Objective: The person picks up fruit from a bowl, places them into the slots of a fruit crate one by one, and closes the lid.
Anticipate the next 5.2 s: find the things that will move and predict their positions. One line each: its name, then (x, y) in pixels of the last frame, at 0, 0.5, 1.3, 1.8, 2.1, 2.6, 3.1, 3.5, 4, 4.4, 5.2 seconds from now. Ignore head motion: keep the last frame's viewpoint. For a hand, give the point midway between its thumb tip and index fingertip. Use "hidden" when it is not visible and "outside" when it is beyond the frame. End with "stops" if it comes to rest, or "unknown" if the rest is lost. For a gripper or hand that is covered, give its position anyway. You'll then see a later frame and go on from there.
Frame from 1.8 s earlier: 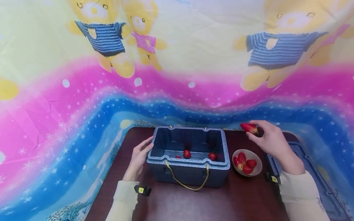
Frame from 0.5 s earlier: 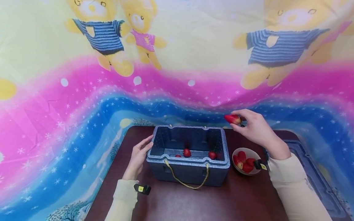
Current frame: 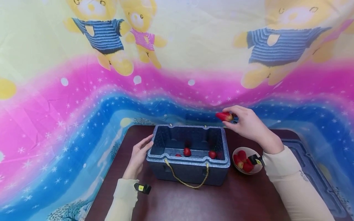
large red strawberry with yellowish top: (225, 116) (217, 116) (205, 118) (200, 120) (197, 122) (193, 126) (192, 129) (195, 141) (198, 156) stops
right hand: (226, 118) (217, 118) (205, 121) (200, 123) (197, 125) (192, 129) (191, 132) (191, 132) (203, 130) (222, 131) (247, 146)

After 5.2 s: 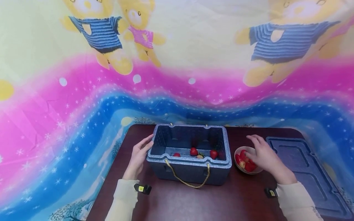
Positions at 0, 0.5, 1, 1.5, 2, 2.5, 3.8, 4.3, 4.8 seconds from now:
elongated deep red strawberry: (244, 155) (244, 155) (244, 155) (242, 157) (241, 158) (241, 157) (246, 150) (247, 143) (245, 136)
right hand: (249, 146) (242, 157) (241, 161) (241, 160) (240, 159) (239, 158) (245, 150) (246, 142) (245, 136)

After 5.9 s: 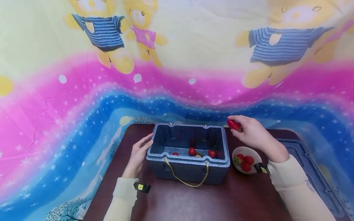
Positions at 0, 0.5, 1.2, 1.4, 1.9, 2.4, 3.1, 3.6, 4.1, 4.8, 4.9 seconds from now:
elongated deep red strawberry: (235, 125) (225, 123) (215, 121) (212, 120) (206, 121) (201, 125) (198, 129) (192, 153) hidden hidden hidden
right hand: (232, 126) (222, 124) (212, 122) (210, 122) (203, 123) (199, 127) (196, 131) (194, 133) (199, 132) (237, 130) (242, 131)

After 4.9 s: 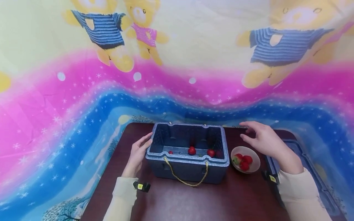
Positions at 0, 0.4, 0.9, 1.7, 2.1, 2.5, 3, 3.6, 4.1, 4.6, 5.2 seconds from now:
small round red strawberry: (244, 166) (244, 166) (244, 166) hidden hidden hidden (239, 163) (238, 161) (240, 161) (244, 159) (244, 152)
right hand: (242, 131) (252, 141) (247, 153) (242, 159) (242, 161) (242, 164) (243, 166) (238, 161) (238, 162) (242, 160) (243, 153)

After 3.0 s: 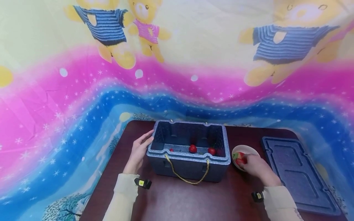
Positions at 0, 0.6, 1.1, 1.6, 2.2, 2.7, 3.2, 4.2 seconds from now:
small round red strawberry: (241, 161) (239, 159) (241, 159) (245, 157) (245, 151) (247, 143) (248, 137) (240, 126)
right hand: (244, 165) (239, 160) (239, 161) (243, 158) (244, 151) (245, 144) (246, 138) (238, 126)

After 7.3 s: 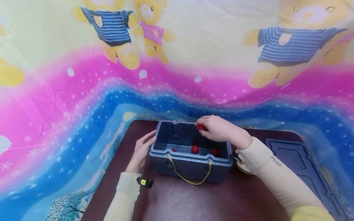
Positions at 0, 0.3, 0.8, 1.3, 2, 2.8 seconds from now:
small round red strawberry: (201, 128) (200, 128) (190, 153) stops
right hand: (198, 130) (197, 131) (197, 130) (209, 130) (249, 136) (251, 154)

